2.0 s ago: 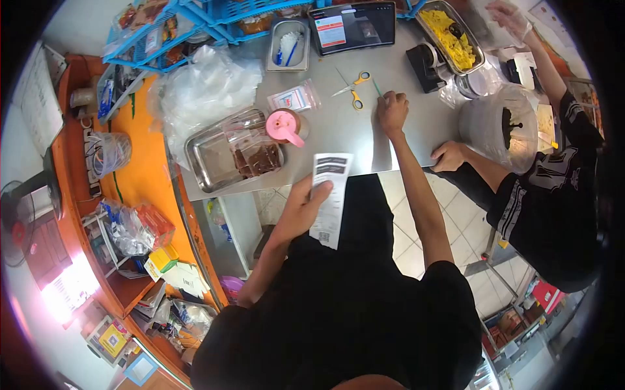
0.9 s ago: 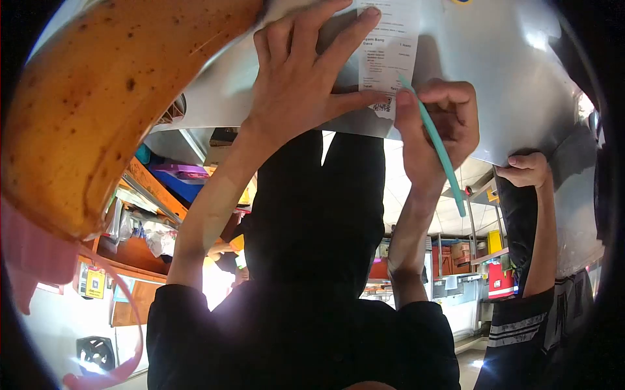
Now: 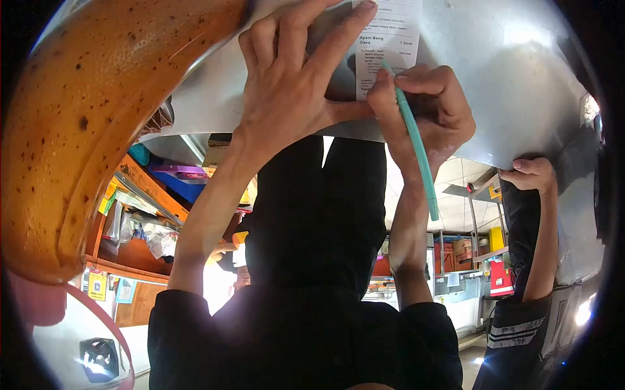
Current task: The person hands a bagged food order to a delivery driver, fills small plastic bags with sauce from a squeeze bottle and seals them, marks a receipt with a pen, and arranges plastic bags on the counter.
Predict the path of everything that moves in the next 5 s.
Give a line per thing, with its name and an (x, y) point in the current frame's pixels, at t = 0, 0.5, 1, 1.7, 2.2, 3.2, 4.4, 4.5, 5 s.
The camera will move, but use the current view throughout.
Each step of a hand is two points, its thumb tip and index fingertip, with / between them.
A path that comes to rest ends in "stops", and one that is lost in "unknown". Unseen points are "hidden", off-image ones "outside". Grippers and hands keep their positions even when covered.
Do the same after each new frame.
white paper receipt: (388, 39) (391, 42) (413, 39) (385, 43) (381, 38) (389, 38) stops
teal pen: (414, 136) (414, 135) (438, 153) (398, 152) (391, 143) (379, 45) stops
left hand: (386, 97)/(360, 12) (390, 101)/(369, 13) (405, 103)/(379, 9) (373, 102)/(374, 21) (370, 104)/(367, 19) unknown
right hand: (376, 75)/(398, 85) (380, 72)/(405, 85) (397, 83)/(418, 93) (368, 91)/(391, 101) (373, 86)/(395, 87) unknown

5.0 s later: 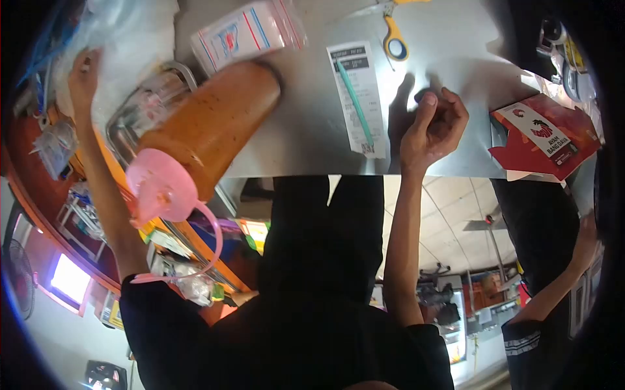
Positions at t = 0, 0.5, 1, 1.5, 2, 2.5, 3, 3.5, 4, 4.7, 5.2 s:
clear plastic bag: hidden hidden hidden (32, 95) hidden outside (54, 233) (81, 38) (60, 48) (75, 28) (75, 28)
bundle of white plastic bags: (132, 44) (132, 44) (132, 44) (132, 44) (132, 44) (132, 44) (132, 44) (132, 44) (132, 44) (94, 75) (103, 65)
left hand: (98, 54)/(92, 50) (74, 62)/(73, 55) (63, 64)/(63, 55) unknown
right hand: (428, 94)/(445, 90) (428, 94)/(440, 88) (426, 92)/(438, 87) (425, 93)/(436, 85) (431, 95)/(436, 88) outside (108, 210)/(92, 185) (104, 59)/(108, 36) (87, 92)/(78, 88) (116, 41)/(147, 2) (112, 38)/(127, 15)

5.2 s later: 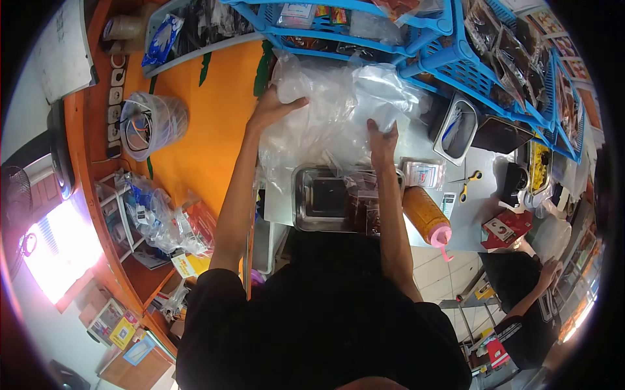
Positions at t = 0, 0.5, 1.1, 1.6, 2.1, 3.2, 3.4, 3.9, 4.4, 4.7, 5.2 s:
bundle of white plastic bags: (314, 109) (325, 104) (311, 103) (292, 99) (294, 105) (279, 122) (274, 127) (270, 119) (236, 123) (219, 120) (201, 124)
crumpled clear plastic wrapper: (322, 141) (334, 133) (322, 134) (329, 116) (338, 124) (339, 125) (334, 128) (335, 130) (302, 130) (292, 122) (270, 205)
left hand: (309, 102)/(288, 75) (302, 85)/(289, 80) (284, 84)/(267, 71) (253, 106)/(251, 84) (246, 81)/(240, 88) (213, 129)/(209, 123) (210, 131)/(206, 130) (222, 122)/(217, 114) (187, 130)/(178, 120) (174, 126)/(162, 122) (248, 153)/(222, 112)
right hand: (370, 118)/(381, 110) (348, 88)/(345, 80) (327, 95)/(325, 86) (271, 119)/(273, 93) (263, 122)/(262, 101) (238, 137)/(243, 114) (222, 149)/(233, 124) (238, 137)/(237, 129) (323, 136)/(343, 109) (331, 124)/(333, 114) (306, 155)/(282, 132)

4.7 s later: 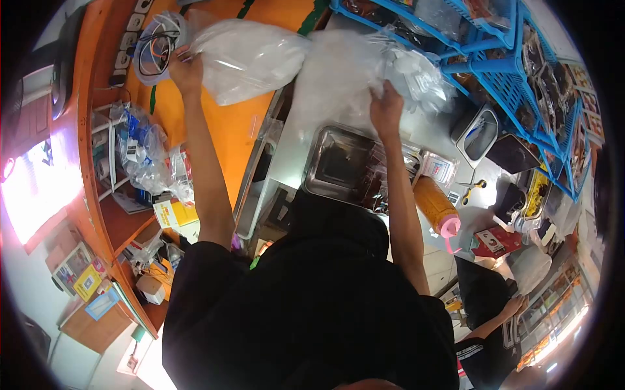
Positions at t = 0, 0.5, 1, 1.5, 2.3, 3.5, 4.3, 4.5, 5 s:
bundle of white plastic bags: (251, 58) (242, 50) (242, 50) (242, 50) (242, 50) (242, 50) (242, 50) (255, 44) (278, 57)
crumpled clear plastic wrapper: (337, 76) (347, 130) (273, 142) (296, 210) (316, 191) (382, 141) (317, 135) (345, 100) (251, 103)
left hand: (201, 52)/(189, 46) (320, 75)/(300, 28) (209, 120)/(224, 101) (274, 189)/(265, 165) (230, 160)/(261, 171) (302, 207)/(293, 160) (316, 122)/(296, 94) (273, 51)/(250, 41) (249, 38)/(253, 26)
right hand: (372, 91)/(376, 82) (386, 94)/(375, 62) (368, 155)/(378, 133) (305, 201)/(303, 165) (361, 176)/(361, 152) (413, 120)/(417, 95) (345, 152)/(356, 126) (395, 109)/(402, 95) (307, 73)/(307, 58)

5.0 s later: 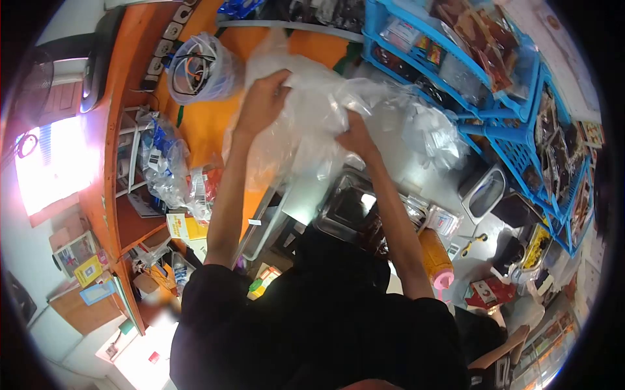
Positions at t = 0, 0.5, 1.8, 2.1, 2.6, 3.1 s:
bundle of white plastic bags: (308, 107) (370, 99) (358, 102) stops
crumpled clear plastic wrapper: (278, 151) (281, 135) (236, 240) (235, 305) (229, 213) (161, 179)
left hand: (284, 86)/(288, 74) (354, 133)/(358, 121) (145, 274)/(145, 250) (218, 297)/(209, 279) (164, 248)/(165, 241) (148, 196)/(151, 195)
right hand: (332, 125)/(335, 110) (350, 118)/(362, 108) (326, 221)/(332, 189) (246, 335)/(241, 296) (223, 218)/(223, 200) (157, 176)/(154, 165)

